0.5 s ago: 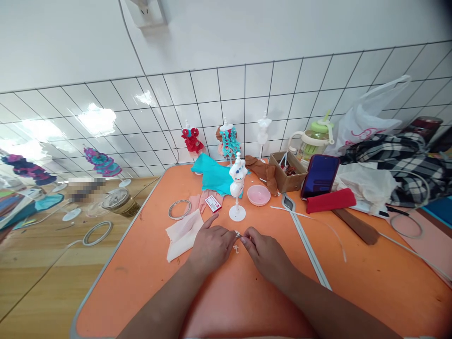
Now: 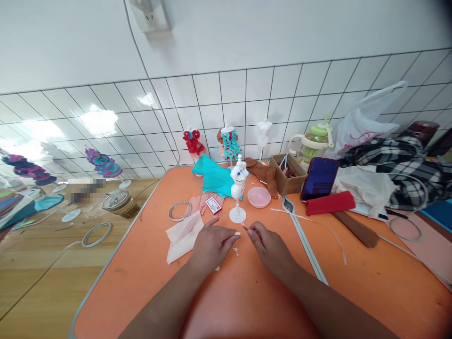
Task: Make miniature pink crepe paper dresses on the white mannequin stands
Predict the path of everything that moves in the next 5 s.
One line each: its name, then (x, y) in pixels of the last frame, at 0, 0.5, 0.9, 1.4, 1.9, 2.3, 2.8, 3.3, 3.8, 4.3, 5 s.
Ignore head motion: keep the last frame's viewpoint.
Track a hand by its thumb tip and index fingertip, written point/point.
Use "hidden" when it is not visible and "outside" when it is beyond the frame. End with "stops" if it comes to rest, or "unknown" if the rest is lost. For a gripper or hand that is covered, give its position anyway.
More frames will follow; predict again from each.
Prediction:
pleated pale pink crepe paper piece: (237, 234) (211, 248) (211, 239) (205, 235) (212, 233) (214, 234) (185, 210) (179, 217) (190, 224) (228, 229) (225, 246)
black thread snips: (246, 229) (251, 246) (242, 246) (236, 240) (239, 232) (251, 247) stops
flat pale pink crepe paper sheet: (184, 235) (184, 235) (184, 235) (184, 235) (184, 235) (184, 235) (193, 260) (193, 244) (197, 236) (195, 230) (195, 230)
thin white tape roll: (180, 211) (180, 211) (180, 211) (180, 211) (180, 211) (180, 211) (180, 211) (180, 211) (193, 217) stops
small red crepe paper piece: hidden hidden hidden hidden (181, 228) (181, 228) (184, 226) (186, 225) (189, 215) (186, 218) (186, 218)
left hand: (236, 235)/(238, 241) (225, 228)/(231, 218) (214, 216)/(220, 207) (207, 212)/(210, 208) (211, 214)/(209, 211) (212, 217)/(211, 214) (188, 206)/(188, 209) (177, 221)/(182, 219) (192, 231)/(195, 228) (237, 224)/(245, 227) (231, 242)/(236, 238)
right hand: (250, 231)/(251, 239) (246, 251)/(248, 249) (253, 229)/(246, 231) (239, 239)/(239, 244) (244, 235)/(240, 236) (283, 174)/(276, 169) (208, 274)/(199, 261) (195, 258)/(196, 235) (211, 241)/(206, 229) (237, 229)/(234, 214) (295, 221)/(292, 220)

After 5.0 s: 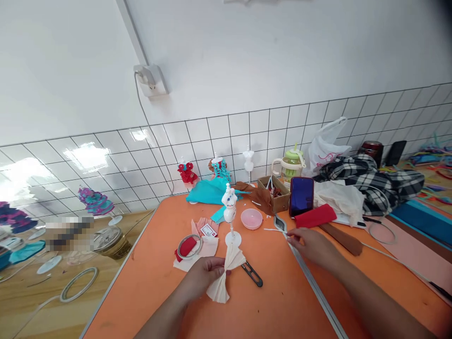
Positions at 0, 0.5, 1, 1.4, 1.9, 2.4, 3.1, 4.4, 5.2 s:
pleated pale pink crepe paper piece: (225, 273) (226, 272) (228, 274) (228, 274) (231, 269) (242, 261) (239, 261) (234, 262) (226, 272)
long thin white tape strip: (281, 232) (281, 232) (281, 232) (270, 232) (271, 238) (251, 260) (243, 264) (268, 248) (329, 269)
left hand: (230, 267)/(235, 264) (223, 267)/(226, 267) (214, 267)/(221, 264) (213, 268)/(220, 266) (239, 268)/(242, 260) (247, 261)/(249, 260) (241, 267)/(246, 255) (234, 256)/(237, 265) (227, 252)/(228, 236)
right hand: (288, 239)/(286, 239) (324, 238)/(319, 238) unknown

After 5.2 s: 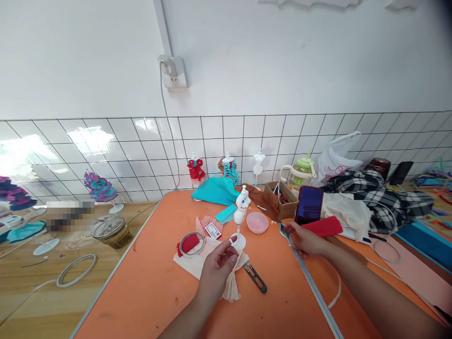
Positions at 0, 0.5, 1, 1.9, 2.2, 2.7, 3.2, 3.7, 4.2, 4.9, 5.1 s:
pleated pale pink crepe paper piece: (234, 273) (233, 281) (236, 283) (237, 289) (236, 286) stops
long folded red crepe paper: (323, 227) (334, 231) stops
long thin white tape strip: (338, 281) (339, 272) (341, 263) stops
left hand: (237, 254)/(236, 237) (239, 263)/(240, 241) (233, 271)/(246, 245) (243, 262)/(248, 263) (242, 259)/(245, 262) (243, 259)/(245, 263) (242, 261)/(244, 262) (241, 263)/(244, 267) (241, 263)/(243, 269) (238, 261)/(243, 264) (240, 261)/(243, 268)
right hand: (291, 245)/(285, 230) (293, 242)/(292, 236) (250, 251)/(247, 249) (246, 256)/(244, 259) (246, 254)/(242, 260) (247, 259)/(240, 258) stops

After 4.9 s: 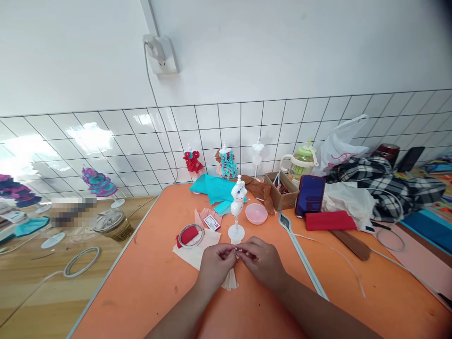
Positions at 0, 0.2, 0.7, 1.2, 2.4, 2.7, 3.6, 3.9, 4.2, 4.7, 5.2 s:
right hand: (242, 253)/(235, 249) (242, 252)/(236, 250) (242, 248)/(239, 250) (241, 253)/(235, 248) (243, 252)/(239, 249) (243, 255)/(242, 256) (262, 224)/(266, 225) (285, 184)/(279, 181) (291, 191)/(286, 186) (251, 241)/(244, 244) (245, 244)/(243, 245)

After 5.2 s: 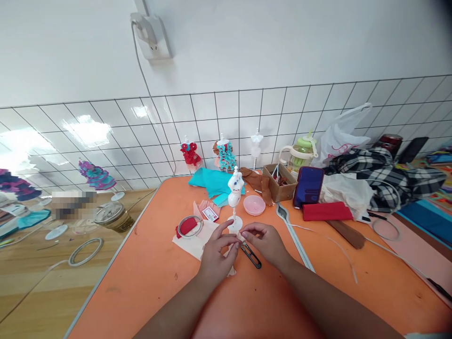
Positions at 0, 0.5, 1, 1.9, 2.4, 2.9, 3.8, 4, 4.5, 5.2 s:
pleated pale pink crepe paper piece: (233, 256) (232, 259) (228, 251) (232, 248) (231, 237) (231, 238) (231, 242) (234, 250) (234, 242) (238, 238)
left hand: (237, 243)/(244, 242) (237, 241)/(244, 240) (231, 236)/(233, 234) (236, 250)/(236, 246) (234, 239)/(234, 233) (231, 234)/(233, 237) (231, 235)/(235, 241) (235, 237)/(240, 247) (237, 239)/(234, 238) (235, 235)/(240, 236)
right hand: (242, 234)/(240, 235) (241, 238)/(235, 237) (244, 234)/(241, 236) (240, 253)/(235, 241) (242, 246)/(234, 236) (240, 244)/(231, 235) (248, 239)/(235, 233) (247, 236)/(239, 235) (236, 244)/(237, 241) (239, 234)/(237, 228)

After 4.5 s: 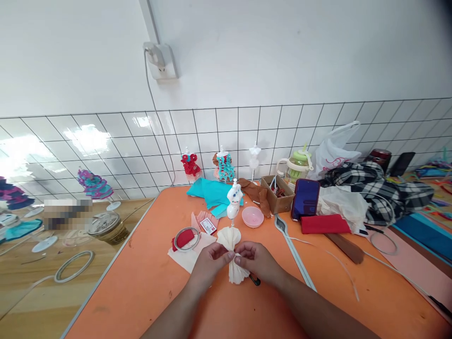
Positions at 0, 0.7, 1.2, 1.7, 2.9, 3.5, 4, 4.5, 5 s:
pleated pale pink crepe paper piece: (233, 255) (237, 251) (239, 255) (239, 251) (263, 209) (269, 205) (240, 216) (239, 209) (241, 210)
white mannequin stand with blue marks: (233, 207) (233, 207) (233, 207) (233, 207) (233, 205) (219, 207) (234, 223) stops
left hand: (236, 252)/(233, 252) (234, 248)/(239, 249) (239, 255)/(241, 258) (237, 253)/(237, 250) (238, 203)/(233, 193) (221, 203)/(216, 193) (225, 210)/(240, 202) (220, 208)/(238, 197) (226, 215)/(239, 199)
right hand: (235, 258)/(236, 255) (238, 247)/(236, 241) (238, 247)/(239, 246) (241, 255)/(242, 249) (263, 202)/(257, 196) (268, 209)/(265, 191) (243, 216)/(254, 208) (240, 211)/(250, 205) (241, 210)/(251, 203)

